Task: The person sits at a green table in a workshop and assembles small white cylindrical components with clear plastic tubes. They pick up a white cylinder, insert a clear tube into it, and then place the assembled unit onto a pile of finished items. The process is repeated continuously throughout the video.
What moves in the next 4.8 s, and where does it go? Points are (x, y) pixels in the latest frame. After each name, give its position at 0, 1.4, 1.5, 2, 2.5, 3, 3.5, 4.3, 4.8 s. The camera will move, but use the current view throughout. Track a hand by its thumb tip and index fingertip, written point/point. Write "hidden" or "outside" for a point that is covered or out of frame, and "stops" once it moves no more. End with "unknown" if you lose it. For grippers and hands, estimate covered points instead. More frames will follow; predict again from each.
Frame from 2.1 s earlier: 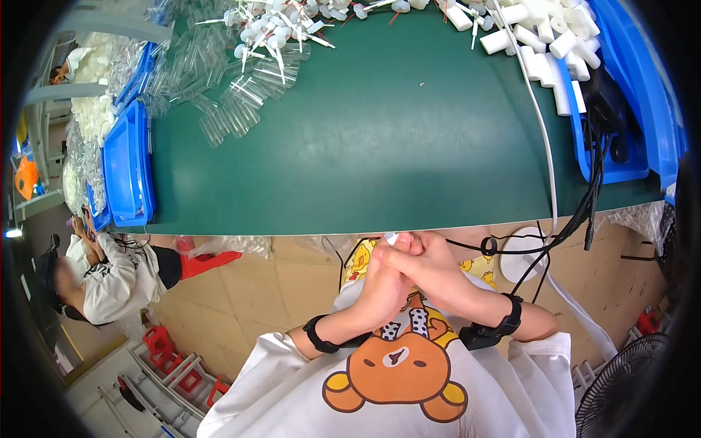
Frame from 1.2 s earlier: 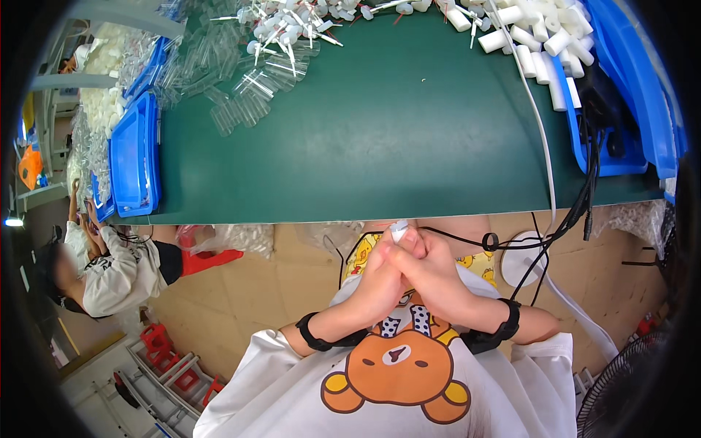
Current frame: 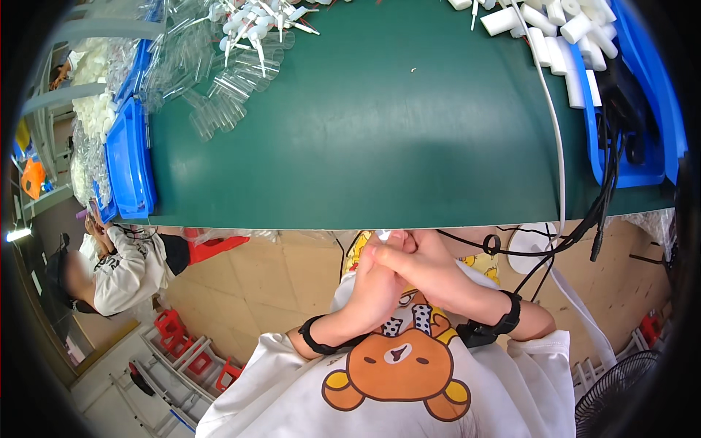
white cylinder unit with clear tube: (383, 235) (302, 230) (299, 230) hidden hidden hidden hidden hidden hidden
left hand: (392, 230)/(404, 235) (297, 233)/(306, 232) (304, 230)/(312, 231) (352, 215)/(351, 212) (336, 234)/(332, 231) (321, 226)/(319, 222) (373, 293)/(388, 281) (393, 203)/(376, 143) unknown
right hand: (378, 251)/(376, 236) (432, 302)/(431, 259) (440, 304)/(437, 266) (418, 318)/(418, 287) (416, 330)/(422, 292) (444, 318)/(456, 276) outside outside outside

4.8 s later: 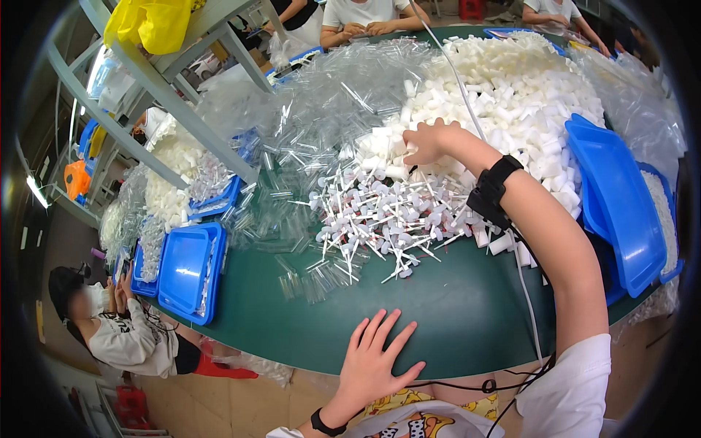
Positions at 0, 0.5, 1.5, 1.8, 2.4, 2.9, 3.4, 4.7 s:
right hand: (407, 161)/(411, 140) (389, 155)/(392, 136) (309, 259)/(288, 243) (335, 306)/(299, 280) (431, 373)/(415, 330) (453, 258)/(452, 247) (475, 228)/(466, 212) (469, 333)/(446, 312)

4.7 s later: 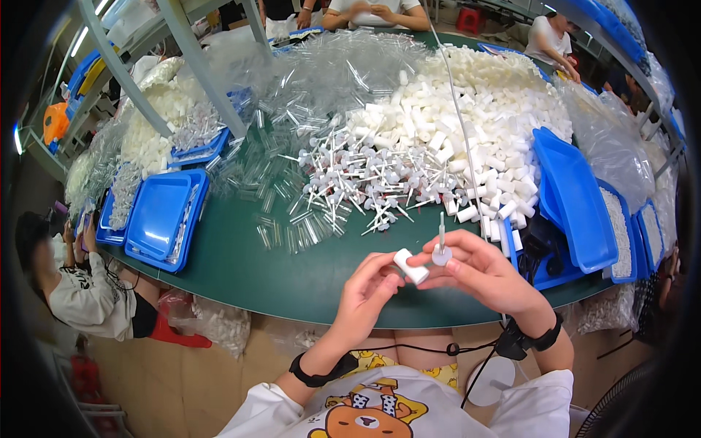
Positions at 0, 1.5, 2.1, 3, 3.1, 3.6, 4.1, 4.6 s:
white cylinder: (411, 266) (406, 297) (409, 305) (416, 331) (418, 328) (420, 319) (426, 317) (450, 286)
white stem with round cap and red wires: (441, 247) (429, 300) (423, 315) (423, 320) (423, 315) (421, 311) (432, 313) (456, 285)
left hand: (396, 278)/(402, 256) (405, 302)/(408, 273) (406, 308)/(410, 284) (414, 325)/(424, 305) (413, 325)/(424, 304) (417, 320)/(415, 306) (421, 328)/(420, 316) (414, 287)/(413, 269)
right hand: (449, 262)/(427, 246) (443, 309)/(431, 290) (419, 328)/(423, 302) (427, 330)/(426, 311) (426, 323)/(430, 305) (427, 311)/(422, 301) (423, 330)/(421, 306) (442, 297)/(448, 276)

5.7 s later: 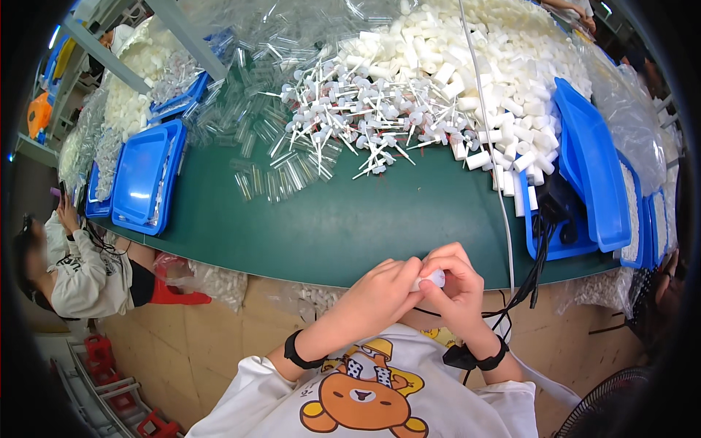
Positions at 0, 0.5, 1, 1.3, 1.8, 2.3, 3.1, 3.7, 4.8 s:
white cylinder: (427, 281) (418, 296) (411, 301) (383, 321) (371, 302) (371, 305) (370, 325) (371, 308) hidden
white stem with round cap and red wires: (435, 278) (429, 290) (418, 297) (388, 315) (372, 296) (371, 303) (370, 313) (371, 302) hidden
left hand: (421, 292)/(411, 278) (425, 307)/(420, 287) (422, 311)/(422, 297) (394, 326)/(395, 330) (382, 301)/(383, 310) (378, 304)/(385, 311) (373, 316)/(381, 320) (377, 307)/(377, 321) (375, 298)/(385, 310)
right hand: (419, 287)/(421, 272) (416, 300)/(412, 285) (424, 299)/(399, 286) (395, 324)/(381, 308) (355, 312)/(361, 306) (352, 312)/(357, 308) (357, 343)/(365, 322) (357, 324)/(365, 309) (358, 305)/(357, 310)

